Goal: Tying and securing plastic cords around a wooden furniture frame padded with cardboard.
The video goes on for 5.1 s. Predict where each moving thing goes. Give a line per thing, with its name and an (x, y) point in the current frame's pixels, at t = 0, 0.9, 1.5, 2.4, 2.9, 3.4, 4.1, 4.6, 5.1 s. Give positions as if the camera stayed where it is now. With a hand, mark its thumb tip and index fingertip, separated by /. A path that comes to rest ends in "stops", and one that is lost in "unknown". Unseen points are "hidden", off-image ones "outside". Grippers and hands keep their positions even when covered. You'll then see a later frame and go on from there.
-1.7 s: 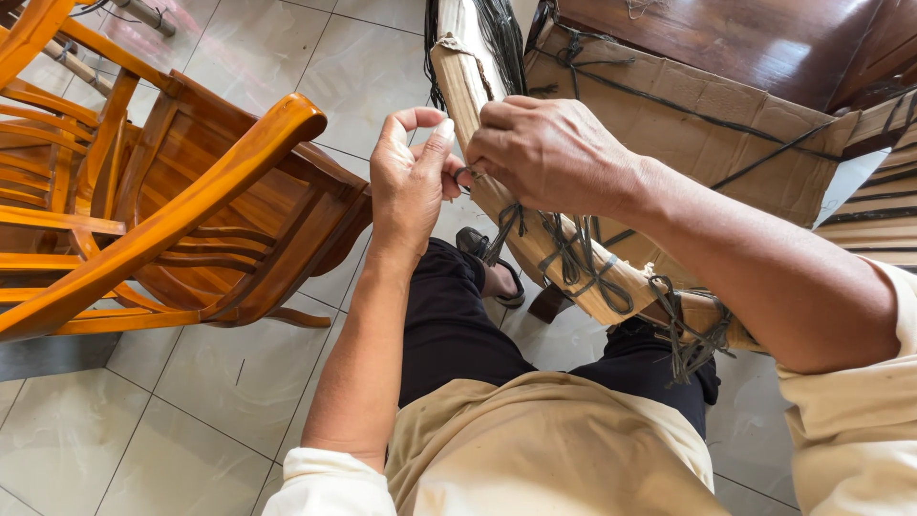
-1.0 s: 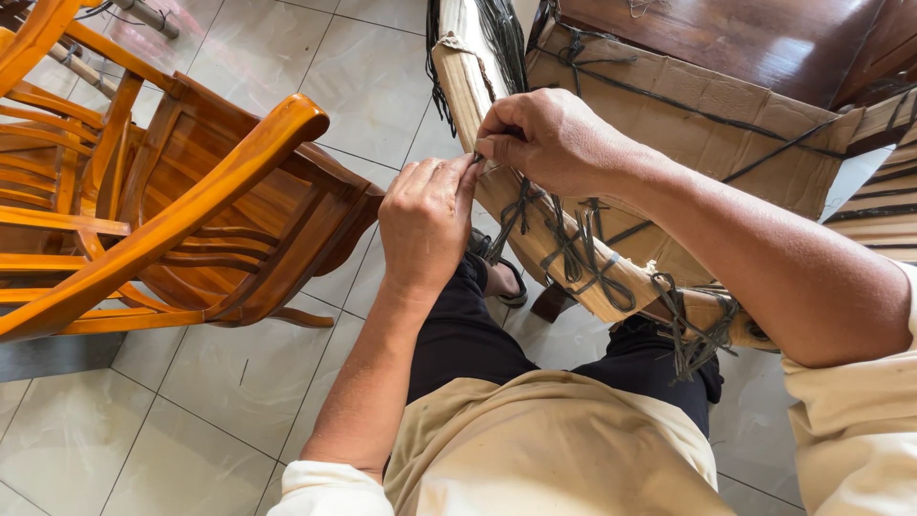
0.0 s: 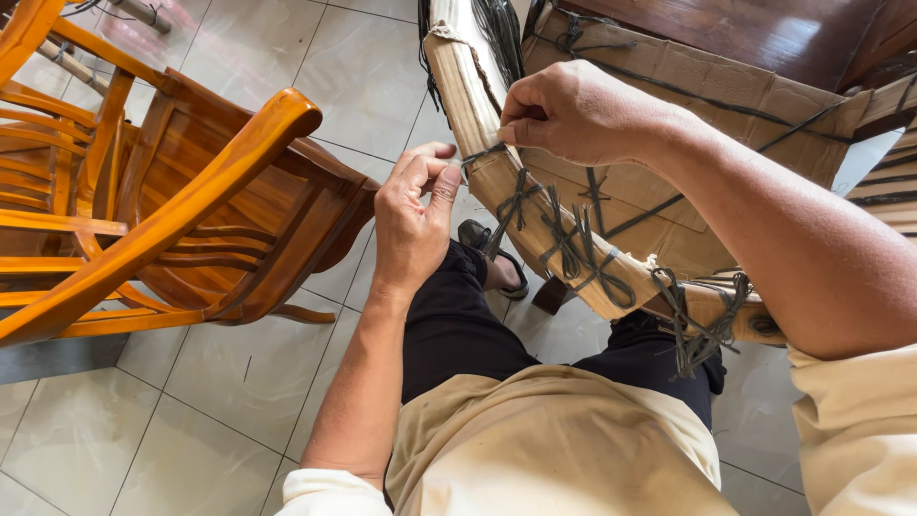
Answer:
dark plastic cord: (476, 156) (493, 147) (507, 139) (482, 130) (456, 121) (470, 121) (480, 146) (482, 145) (484, 137)
left hand: (460, 173)/(457, 184) (467, 158)/(470, 172) (494, 149)/(492, 139) (495, 141)/(493, 143) (476, 131)/(445, 113) (485, 148)/(447, 114) (479, 153)/(445, 113) (476, 155)/(464, 134) (476, 150)/(478, 138)
right hand: (504, 140)/(514, 138) (524, 118)/(543, 120) (514, 105)/(541, 117) (491, 133)/(494, 141) (485, 153)/(491, 145) (490, 134)/(494, 130) (491, 142)/(480, 140) (511, 135)/(500, 147) (490, 136)/(495, 150)

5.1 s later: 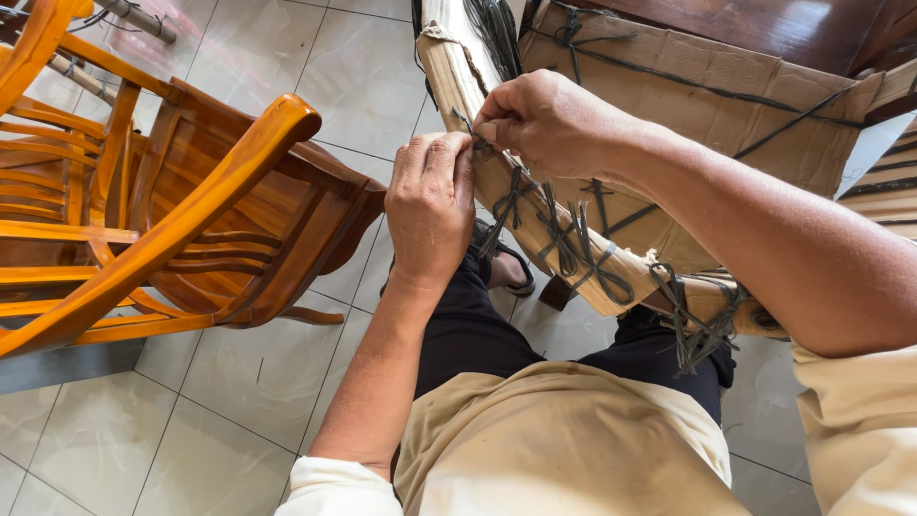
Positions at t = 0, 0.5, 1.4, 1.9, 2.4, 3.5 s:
left hand: (467, 151)/(468, 139) (478, 153)/(471, 140) (449, 181)/(449, 171) (452, 187)/(453, 180) (469, 290)/(447, 264) (455, 281)/(414, 254)
right hand: (481, 136)/(487, 150) (483, 135)/(484, 145) (494, 136)/(505, 137) (496, 133)/(509, 136) (547, 108)/(566, 140) (546, 103)/(583, 122)

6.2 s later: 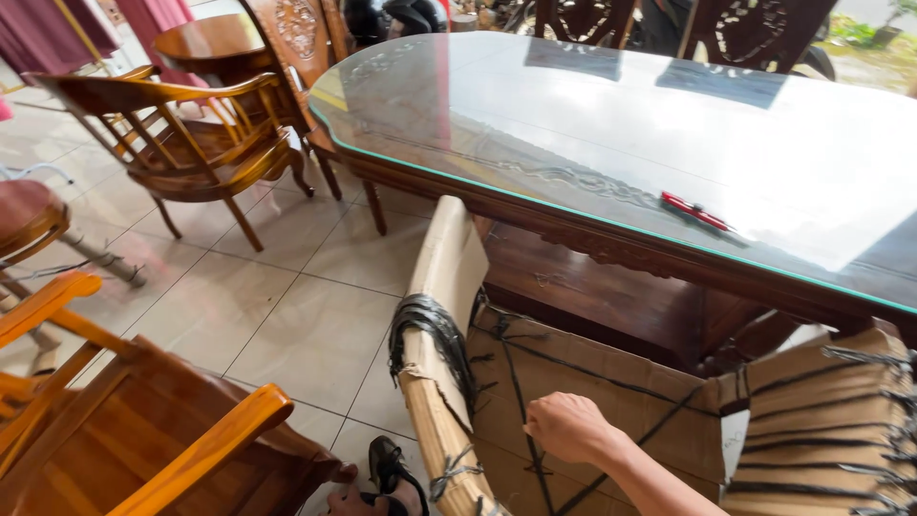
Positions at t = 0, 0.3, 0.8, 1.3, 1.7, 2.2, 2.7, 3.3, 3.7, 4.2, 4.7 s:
bundle of dark plastic cords: (428, 321) (428, 321) (428, 321) (403, 332) (426, 323) (438, 266) (437, 278) stops
dark plastic cord: hidden hidden hidden hidden hidden hidden hidden (446, 262) (457, 238) (581, 284) (597, 387)
left hand: (380, 499)/(354, 480) (383, 488)/(362, 488) (380, 489)/(366, 488) (382, 494)/(369, 493) (382, 495)/(371, 496) (387, 497)/(374, 504) (386, 497)/(375, 504) (384, 496)/(373, 501) (380, 490)/(371, 500) (368, 492)/(358, 492) (383, 405)/(376, 385)
right hand: (533, 427)/(546, 433) (539, 435)/(546, 437) (499, 444)/(504, 397) (427, 382)/(430, 306) (452, 331)/(444, 331) (470, 286)/(468, 277) (453, 280)/(452, 277) (455, 267)/(453, 264) (468, 244)/(465, 240) (613, 299)/(605, 283) (599, 369)/(590, 349)

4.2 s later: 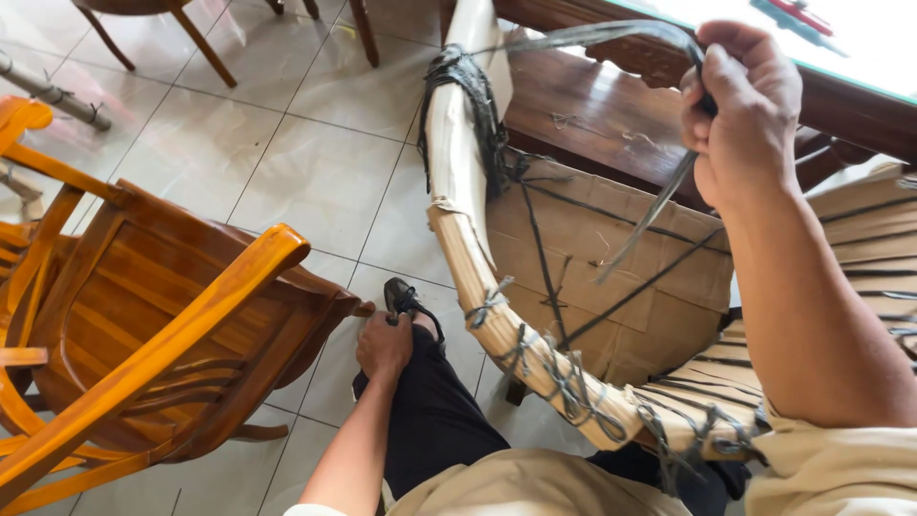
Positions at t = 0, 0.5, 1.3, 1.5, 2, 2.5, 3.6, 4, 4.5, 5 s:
dark plastic cord: (673, 37) (662, 179) (757, 136) (754, 142) (745, 129) (638, 189) (688, 264) (691, 281) (670, 276) (667, 278)
left hand: (402, 316)/(391, 319) (430, 206)/(417, 188) (607, 115)/(594, 151) (578, 101)/(570, 141) (554, 107)/(568, 95) (630, 189)/(626, 190) (636, 159)/(625, 181) (623, 202)/(619, 201) (622, 203)/(620, 198) (614, 195)/(603, 192)
right hand: (715, 52)/(707, 30) (667, 160)/(659, 137) (833, 144)/(847, 125) (851, 151)/(866, 138) (870, 162)/(890, 139) (664, 185)/(674, 144) (670, 168)/(666, 173) (662, 179)/(658, 201) (668, 160)/(659, 198) (654, 179)/(649, 196)

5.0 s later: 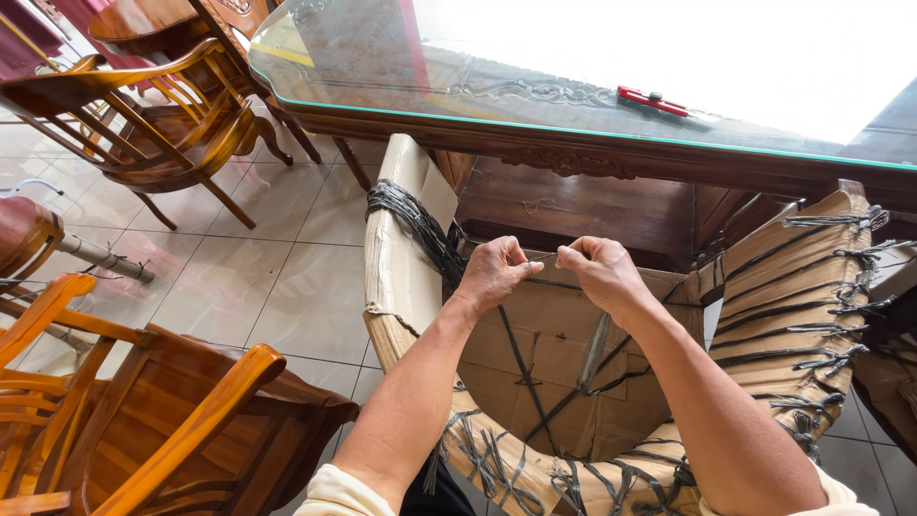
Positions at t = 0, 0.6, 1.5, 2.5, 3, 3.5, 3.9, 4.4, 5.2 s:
dark plastic cord: (596, 341) (583, 325) (590, 333) (612, 364) (587, 391) (532, 385) (529, 395) (527, 406) (461, 362)
left hand: (537, 271)/(528, 270) (540, 262)/(536, 262) (520, 253)/(519, 254) (371, 284)/(372, 277) (439, 365)/(440, 357) (421, 361)/(425, 355) (427, 349)/(433, 347) (448, 379)/(460, 386) (367, 381)/(369, 403)
right hand: (558, 255)/(560, 269) (560, 236)/(556, 253) (558, 246)/(554, 262) (551, 298)/(553, 303) (495, 338)/(500, 340) (484, 325)/(483, 328) (478, 337)/(479, 341) (477, 376)/(482, 378) (512, 311)/(520, 324)

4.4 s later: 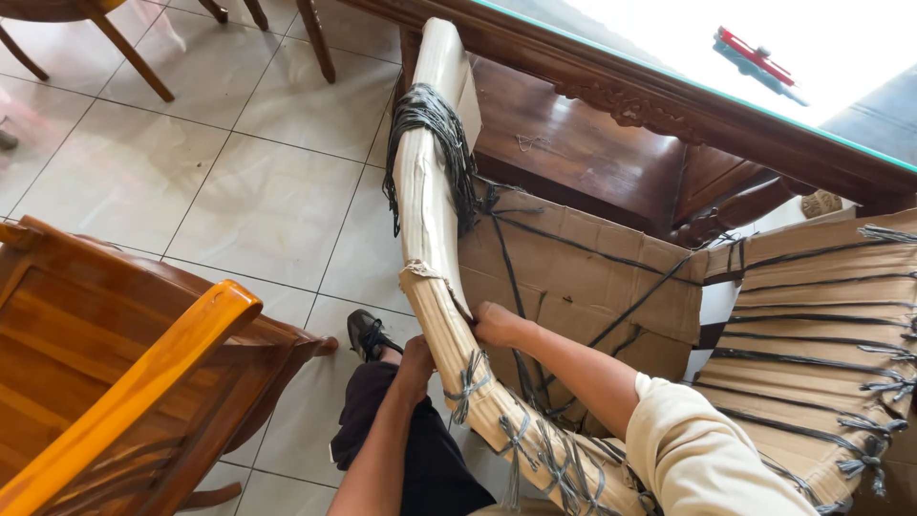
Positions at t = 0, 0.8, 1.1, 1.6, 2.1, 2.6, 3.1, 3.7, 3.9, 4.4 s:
dark plastic cord: (516, 365) (504, 330) (511, 350) (457, 329) (441, 328) (438, 322) (427, 326) stops
left hand: (437, 333)/(445, 339) (399, 345)/(399, 370) (383, 328)/(390, 353) (448, 343)/(443, 328) (456, 340)/(450, 330) (454, 334)/(446, 333) (436, 326)/(427, 329) (413, 317)/(410, 323) (408, 316)/(400, 319) (407, 321)/(396, 316)
right hand: (466, 331)/(469, 332) (561, 279)/(564, 294) (557, 279)/(559, 296) (476, 330)/(484, 329) (444, 328)/(451, 324) (449, 314)/(448, 315) (445, 308)/(450, 311) (441, 309)/(449, 319) (441, 306)/(449, 320) (447, 303)/(453, 318)

